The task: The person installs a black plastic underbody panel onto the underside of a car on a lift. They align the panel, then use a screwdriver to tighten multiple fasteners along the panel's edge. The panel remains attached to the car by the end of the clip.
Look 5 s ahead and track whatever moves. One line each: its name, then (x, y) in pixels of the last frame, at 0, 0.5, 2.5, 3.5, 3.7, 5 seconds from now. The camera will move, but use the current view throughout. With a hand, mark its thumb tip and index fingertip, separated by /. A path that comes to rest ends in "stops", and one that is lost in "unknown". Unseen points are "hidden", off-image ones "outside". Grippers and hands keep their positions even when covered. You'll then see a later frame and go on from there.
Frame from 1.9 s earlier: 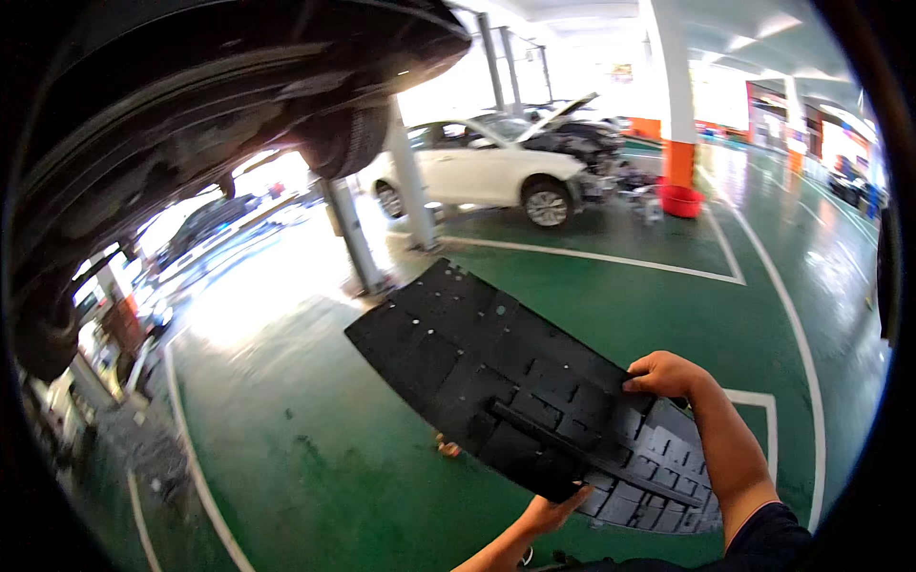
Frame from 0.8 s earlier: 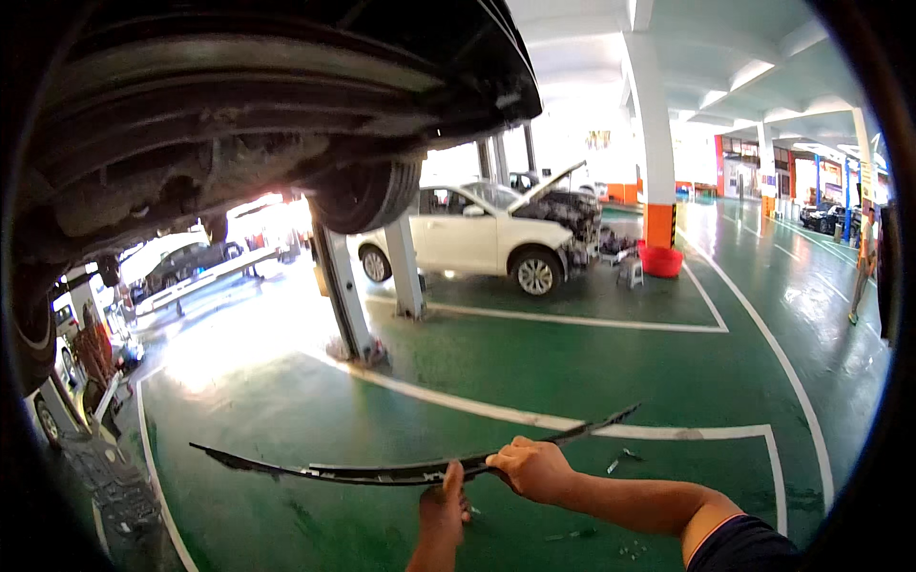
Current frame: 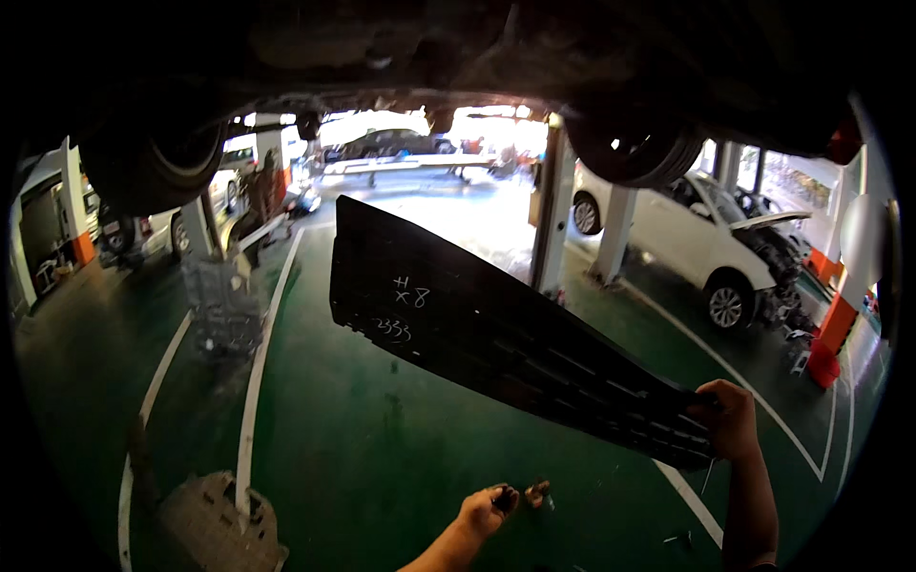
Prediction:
black plastic underbody panel: (508, 343) (526, 361) outside outside outside outside
black and yellow screwdriver: (711, 460) (682, 431) hidden hidden hidden hidden
handful of small dark screws: (504, 499) (501, 477) hidden hidden hidden hidden
left hand: (495, 486)/(503, 484) (511, 453)/(520, 457) (469, 20)/(466, 3) outside outside outside
right hand: (691, 410)/(697, 395) (647, 386)/(651, 370) (719, 1)/outside unknown

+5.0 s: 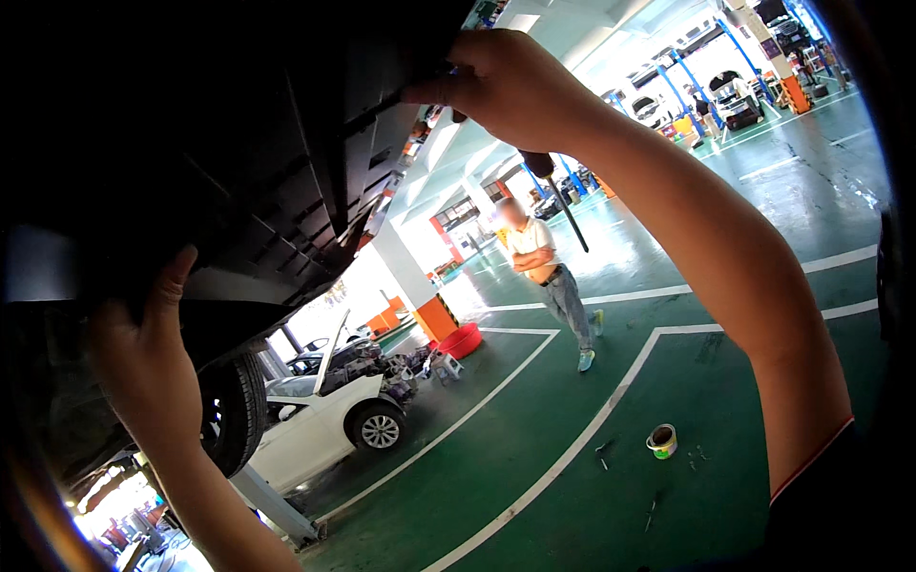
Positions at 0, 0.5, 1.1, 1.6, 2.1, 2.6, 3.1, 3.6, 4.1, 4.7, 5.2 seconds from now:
black plastic underbody panel: (200, 179) (207, 191) (110, 238) (126, 183) (163, 10) hidden outside (535, 13) (570, 18) (493, 11) (448, 13)
black and yellow screwdriver: (548, 177) (635, 186) hidden hidden hidden hidden hidden hidden hidden hidden hidden
left hand: (181, 269)/(157, 303) (147, 294)/(110, 288) (176, 282)/(147, 290) (246, 164)/(190, 203) outside (528, 17)/(478, 28) outside (659, 17)/(648, 15) (675, 21)/(664, 19) (634, 27)/(623, 22) (602, 20)/(575, 10)
right hand: (410, 101)/(437, 89) (420, 99)/(455, 51) (462, 72)/(440, 76) (539, 29)/(496, 23) outside outside (657, 13)/outside (677, 31)/(668, 15) (688, 38)/(681, 26) (666, 39)/(658, 24) (656, 43)/(648, 29)

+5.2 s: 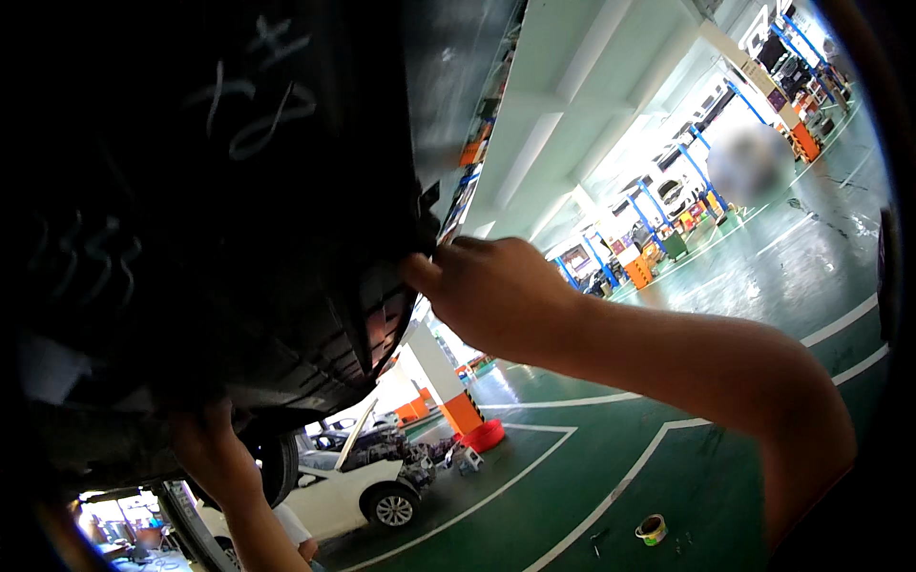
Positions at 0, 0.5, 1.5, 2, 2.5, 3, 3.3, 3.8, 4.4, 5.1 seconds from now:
black plastic underbody panel: (250, 265) (258, 260) (267, 256) (214, 361) (372, 450) stops
black and yellow screwdriver: hidden hidden (593, 367) (694, 542) outside hidden hidden outside outside (500, 552)
small black screw: hidden hidden hidden hidden hidden hidden hidden outside outside (446, 515)
left hand: (216, 395)/(201, 380) (258, 389)/(240, 379) (286, 396)/(268, 384) outside outside outside outside outside outside (389, 524)/(393, 541)
right hand: (446, 294)/(426, 268) (447, 278)/(419, 260) (469, 300)/(457, 268) unknown

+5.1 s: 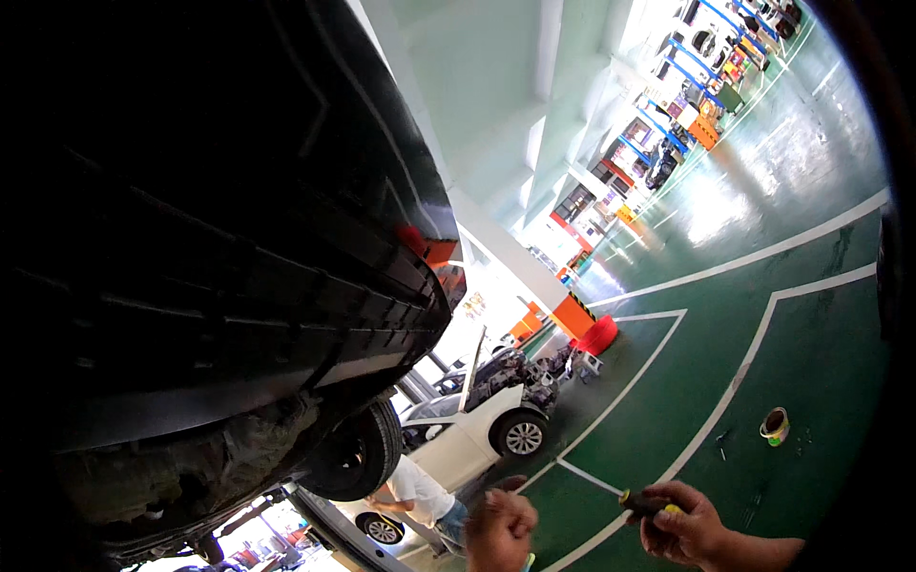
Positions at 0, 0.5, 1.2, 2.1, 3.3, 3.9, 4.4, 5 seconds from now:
black plastic underbody panel: (215, 307) (225, 323) (276, 254) (309, 252) (327, 248) (331, 250) (343, 242) (344, 239)
black and yellow screwdriver: (625, 498) (588, 325) (509, 274) (480, 246) (562, 230) (573, 194) (577, 172) (566, 133)
small black screw: (555, 459) (483, 234) hidden (516, 95) (463, 155) (454, 141) (446, 139) (438, 141)
left hand: (485, 485)/(493, 505) (280, 411)/(269, 415) (312, 363)/(311, 371) (305, 382)/(305, 390) (293, 385)/(285, 374) (303, 379)/(292, 368) (311, 377)/(300, 370) (323, 382)/(299, 368)
right hand: (661, 509)/(647, 491) (614, 368)/(598, 313) (481, 298)/(474, 280) (442, 289)/(423, 251) (562, 274)/(562, 255) (581, 245)/(585, 222) (594, 221)/(600, 198) (590, 161)/(582, 136)

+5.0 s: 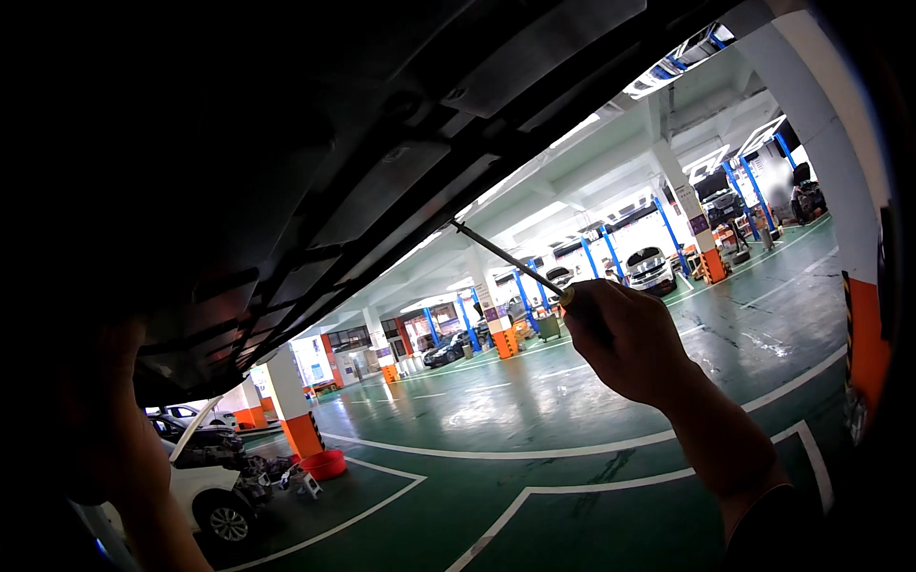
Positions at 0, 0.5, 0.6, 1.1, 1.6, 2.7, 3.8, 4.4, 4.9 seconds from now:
black plastic underbody panel: (250, 214) (259, 212) (243, 213) (253, 204) (216, 191) (232, 227) stops
black and yellow screwdriver: (565, 296) (552, 330) (531, 340) (517, 351) (508, 360) (464, 370) (474, 359) (473, 354) (468, 363)
small black screw: (457, 225) (453, 219) (440, 222) (447, 229) (438, 222) (413, 236) hidden hidden hidden
left hand: (120, 357)/(105, 313) (110, 362)/(111, 322) (112, 362)/(106, 325) (142, 319)/(112, 278) (77, 394)/(73, 386) (441, 255)/(442, 290) (430, 252)/(428, 276) (435, 249)/(427, 265) (422, 257)/(410, 299)
right hand: (572, 323)/(573, 304) (546, 363)/(554, 337) (535, 377)/(532, 359) (535, 357)/(502, 382) (531, 371)/(500, 385) (532, 433)/(501, 402) (510, 440)/(514, 392) (532, 402)/(506, 430) (523, 409)/(478, 416)

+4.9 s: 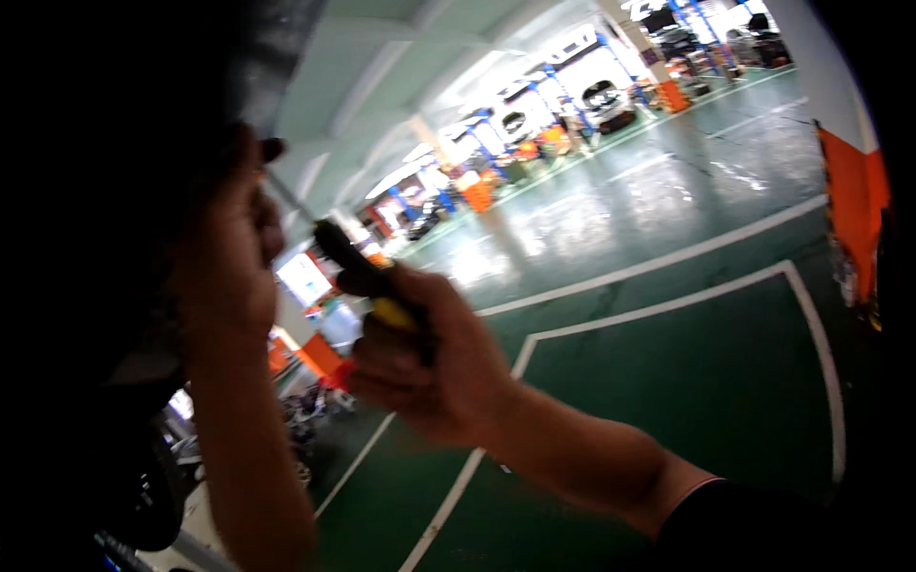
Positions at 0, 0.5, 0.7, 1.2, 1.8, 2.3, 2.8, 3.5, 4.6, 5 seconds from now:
black plastic underbody panel: (114, 214) (114, 214) (114, 214) (114, 214) (114, 214) (114, 214) (114, 214) (114, 214) (114, 214) (154, 309)
black and yellow screwdriver: (323, 229) (334, 227) (351, 219) (346, 218) (372, 204) (544, 410) (505, 560) hidden (361, 444) (345, 402)
handful of small dark screws: hidden hidden hidden hidden hidden (504, 557) outside hidden hidden hidden
small black screw: hidden (233, 128) (249, 117) (250, 124) (268, 110) hidden hidden hidden hidden hidden
small black screw: hidden hidden hidden hidden hidden hidden (462, 568) hidden (316, 432) (304, 385)
left hand: (253, 141)/(252, 186) (475, 515)/(492, 529) (513, 569)/(526, 566) (517, 563)/(528, 560) (520, 553)/(528, 551) (487, 551)/(494, 540) outside/(453, 567) (437, 550)/(444, 549) (183, 409)/(158, 406) (176, 369)/(173, 370)
right hand: (405, 263)/(347, 284) (385, 281)/(360, 240) (395, 285)/(408, 205) (383, 275)/(386, 196) (401, 238)/(384, 193) (548, 431)/(538, 412) (528, 564)/(509, 551) (494, 551)/(488, 546) (375, 438)/(371, 436) (367, 397)/(362, 397)

